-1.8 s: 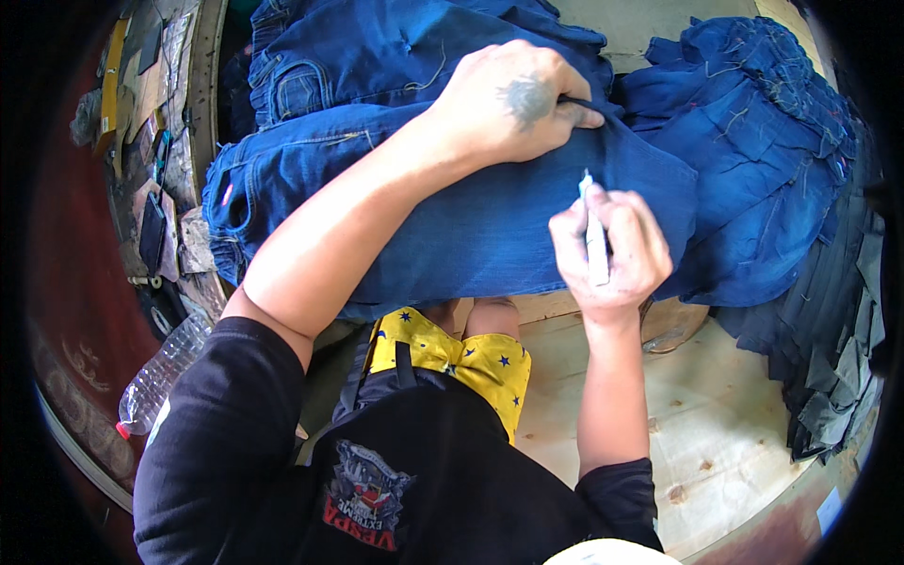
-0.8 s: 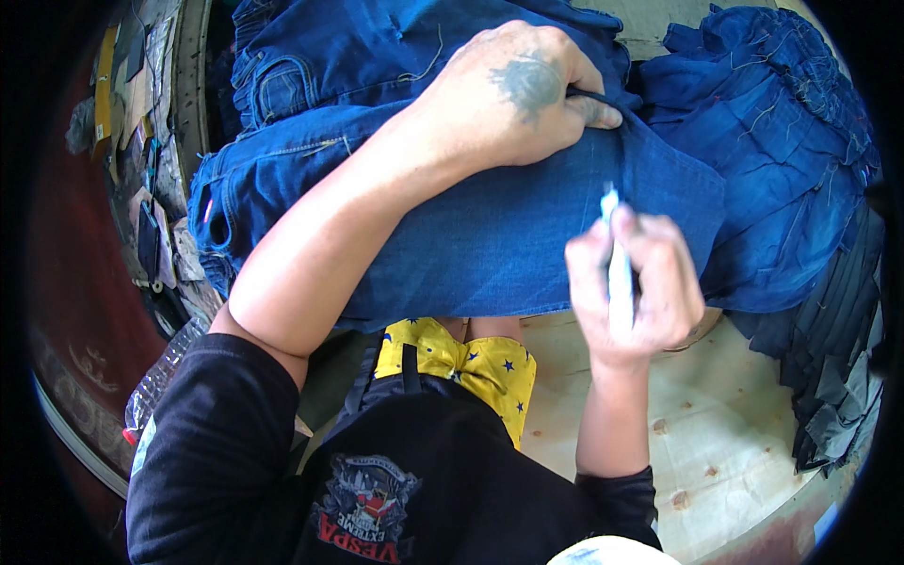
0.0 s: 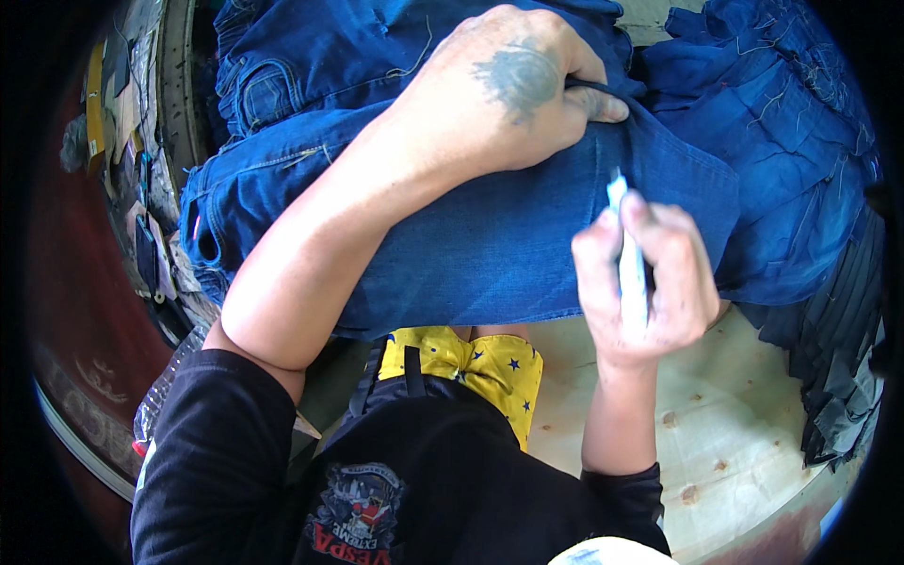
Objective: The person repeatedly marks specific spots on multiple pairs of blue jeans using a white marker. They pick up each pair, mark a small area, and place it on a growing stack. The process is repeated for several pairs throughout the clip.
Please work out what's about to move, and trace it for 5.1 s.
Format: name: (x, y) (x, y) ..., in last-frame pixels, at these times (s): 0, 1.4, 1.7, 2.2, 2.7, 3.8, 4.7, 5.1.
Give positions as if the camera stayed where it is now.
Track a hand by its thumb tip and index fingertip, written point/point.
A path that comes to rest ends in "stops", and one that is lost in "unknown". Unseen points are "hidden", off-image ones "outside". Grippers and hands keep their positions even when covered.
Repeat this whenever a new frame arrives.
white pen-shaped marking tool: (629, 257) (621, 265) (628, 246) (633, 256) (646, 253) (721, 209) (658, 264) (701, 213)
pair of blue jeans: (473, 230) (479, 230) (482, 225) (482, 226) (468, 220) (393, 254) (403, 251) (407, 239)
left hand: (621, 114)/(591, 108) (621, 110)/(576, 105) (630, 110)/(580, 109) (613, 114)/(566, 112) (600, 106)/(589, 82) outside (597, 243)/(602, 225) (579, 212)/(574, 226)
right hand: (617, 207)/(630, 195) (615, 221)/(619, 212) (619, 204)/(628, 193) (624, 209)/(635, 204) (640, 212)/(646, 220) (685, 193)/(659, 182) (635, 242)/(645, 237) (651, 200)/(658, 235)

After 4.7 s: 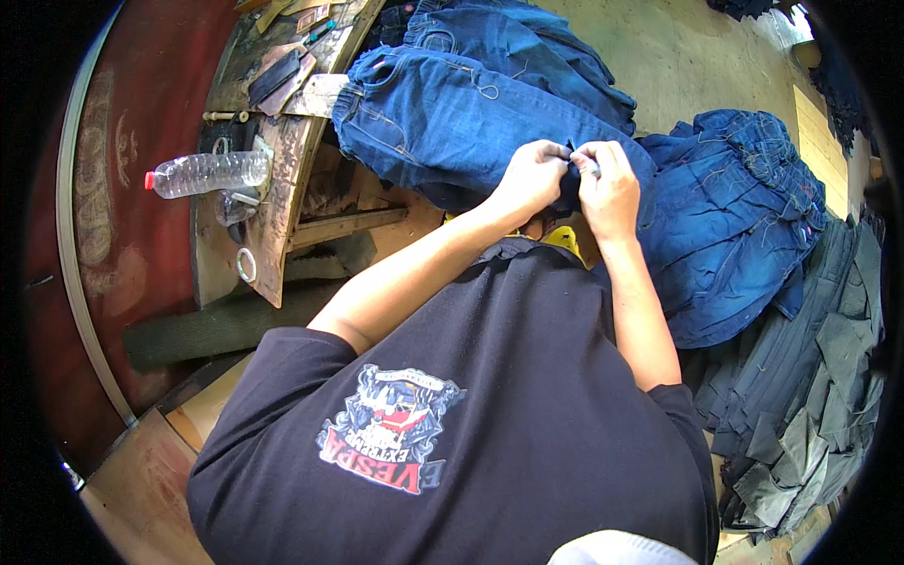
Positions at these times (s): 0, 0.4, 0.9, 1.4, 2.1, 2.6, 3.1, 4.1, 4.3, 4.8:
white pen-shaped marking tool: (592, 168) (621, 168) (611, 184) (613, 186) (617, 189) (613, 187) (617, 191) (689, 182) (487, 144) (488, 135)
pair of blue jeans: (480, 127) (479, 131) (481, 135) (486, 137) (487, 136) (484, 129) (485, 127) (504, 132) (493, 126) (483, 128)
left hand: (566, 166)/(570, 163) (560, 152)/(556, 161) (546, 157)/(546, 165) (555, 156)/(553, 169) (558, 167)/(558, 180) (548, 165)/(546, 174) (565, 165)/(559, 176) (445, 106)/(439, 97) (515, 111)/(527, 64) (508, 103)/(514, 95)
right hand: (582, 152)/(587, 153) (596, 153)/(598, 177) (588, 171)/(593, 197) (589, 175)/(593, 198) (589, 176)/(593, 199) (587, 179)/(594, 200) (591, 180)/(596, 201) (693, 161)/(684, 158) (471, 135)/(488, 136) (495, 121)/(493, 119)

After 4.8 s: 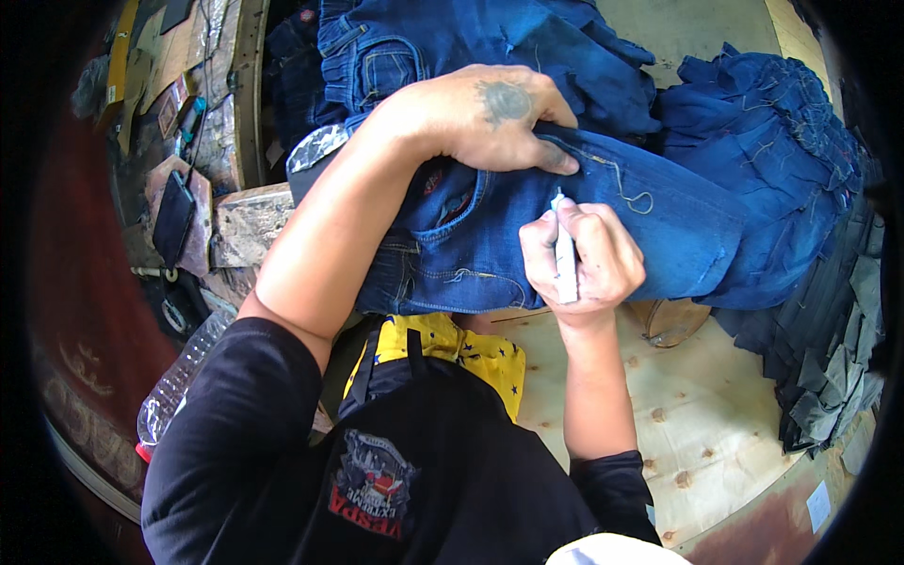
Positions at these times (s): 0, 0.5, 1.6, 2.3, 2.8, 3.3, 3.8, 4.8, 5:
white pen-shaped marking tool: (564, 250) (567, 251) (570, 246) (576, 253) (579, 256) (581, 254) (583, 260) (594, 243) (587, 247)
left hand: (572, 173)/(563, 137) (570, 161)/(558, 139) (564, 167)/(554, 141) (569, 167)/(555, 138) (581, 137)/(564, 107) (574, 164)/(548, 156) (573, 153)/(560, 134) (600, 136)/(575, 122) (605, 130)/(578, 118)
right hand: (560, 212)/(565, 219) (561, 210)/(564, 208) (562, 207)/(570, 205) (570, 211)/(578, 214) (571, 212)/(578, 211) (575, 210)/(581, 211) (573, 217)/(585, 221) (583, 203)/(590, 197) (581, 208)/(583, 201)

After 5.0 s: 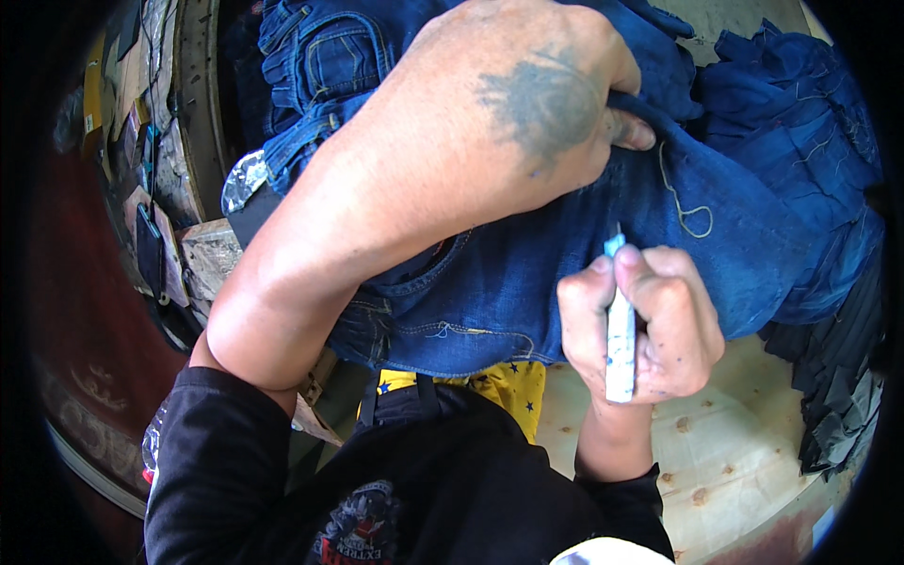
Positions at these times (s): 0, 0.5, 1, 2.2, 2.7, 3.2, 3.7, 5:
white pen-shaped marking tool: (620, 318) (622, 300) (626, 302) (642, 321) (646, 322) (645, 319) (651, 315) (703, 452)
pair of blue jeans: (544, 258) (548, 247) (554, 246) (561, 249) (561, 252) (559, 247) (552, 248) (664, 327)
left hand: (660, 133)/(616, 110) (650, 136)/(598, 116) (637, 127)/(598, 108) (650, 138)/(599, 115) (643, 132)/(594, 116) (636, 137)/(589, 122) (611, 129)/(589, 92) (588, 356)/(611, 327)
right hand: (616, 251)/(621, 248) (614, 242)/(626, 240) (624, 244)/(638, 250) (635, 253)/(652, 256) (637, 250)/(652, 256) (640, 251)/(651, 264) (646, 250)/(658, 262) (683, 454)/(693, 430)

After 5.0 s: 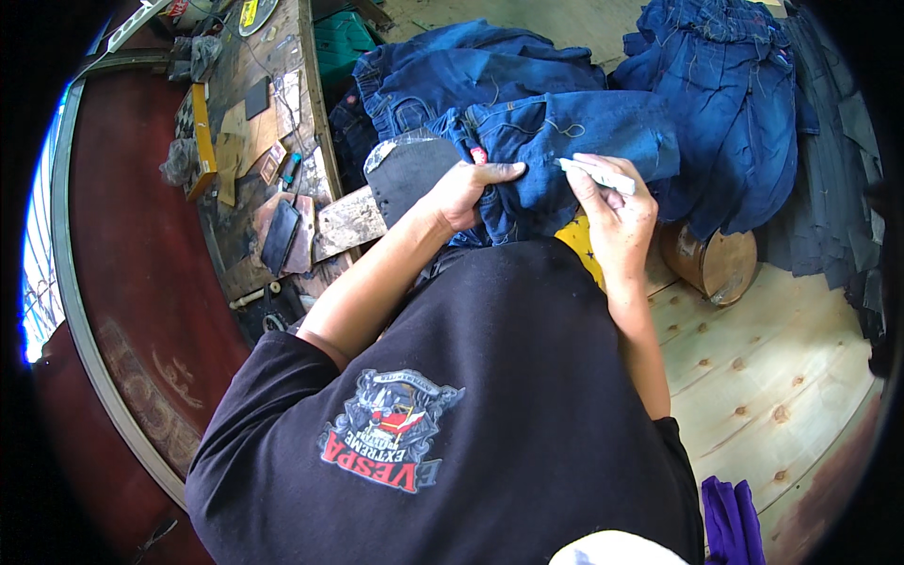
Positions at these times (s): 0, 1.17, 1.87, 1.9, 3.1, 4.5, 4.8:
white pen-shaped marking tool: (597, 174) (586, 174) (555, 190) (563, 190) (598, 192) (691, 134) (855, 176)
pair of blue jeans: (551, 148) (546, 149) (542, 150) (542, 151) (550, 150) (541, 156) (749, 155)
left hand: (523, 166)/(536, 163) (515, 182)/(525, 173) (499, 194)/(510, 178) (499, 195)/(511, 179) (519, 199)/(533, 191) (464, 231)/(469, 216) (744, 130)/(735, 123)
right hand: (577, 170)/(578, 164) (572, 170)/(575, 162) (536, 187)/(547, 181) (539, 186)/(550, 180) (583, 182)/(591, 175) (694, 132)/(691, 126) (853, 167)/(853, 165)

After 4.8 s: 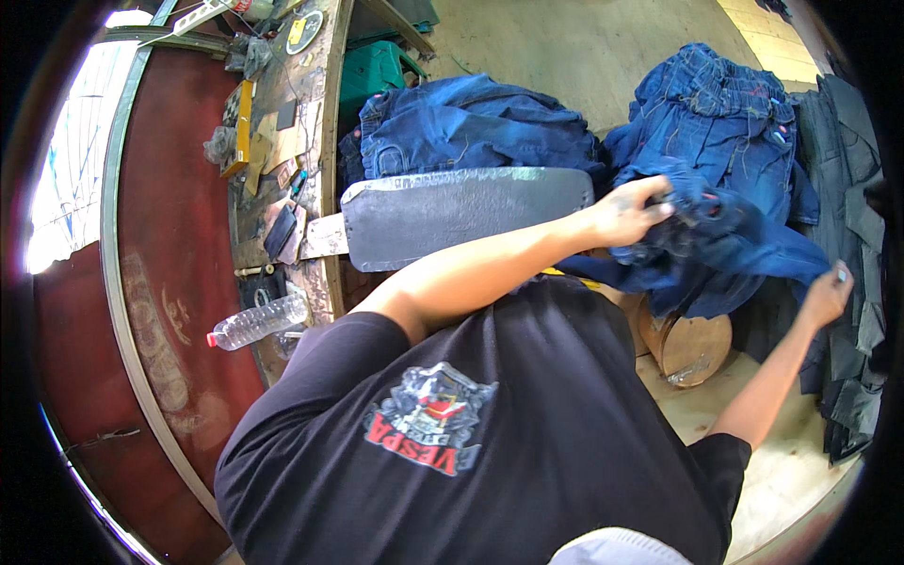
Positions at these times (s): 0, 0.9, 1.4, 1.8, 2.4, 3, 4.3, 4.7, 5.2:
white pen-shaped marking tool: (840, 274) (789, 166) (755, 120) (775, 162) (759, 222) (791, 243) hidden hidden hidden
pair of blue jeans: (713, 240) (719, 169) (719, 169) (720, 167) (715, 179) (728, 157) hidden hidden hidden
stack of blue jeans: (713, 155) (713, 155) (713, 155) (712, 173) (710, 173) (730, 167) (745, 223) (740, 230) (842, 387)
left hand: (671, 212)/(667, 205) (351, 170)/(352, 176) (415, 169)/(402, 159) (507, 120)/(486, 101) (668, 61)/(665, 83) (727, 115)/(725, 109) (743, 178)/(722, 125) (726, 195)/(727, 163) (843, 392)/(858, 374)
right hand: (840, 263)/(842, 261) (607, 165)/(614, 170) (736, 114)/(752, 129) (761, 146)/(771, 162) (749, 208)/(764, 215) (788, 229)/(787, 227) (768, 249)/(761, 243) (767, 265)/(759, 260) (833, 346)/(830, 344)

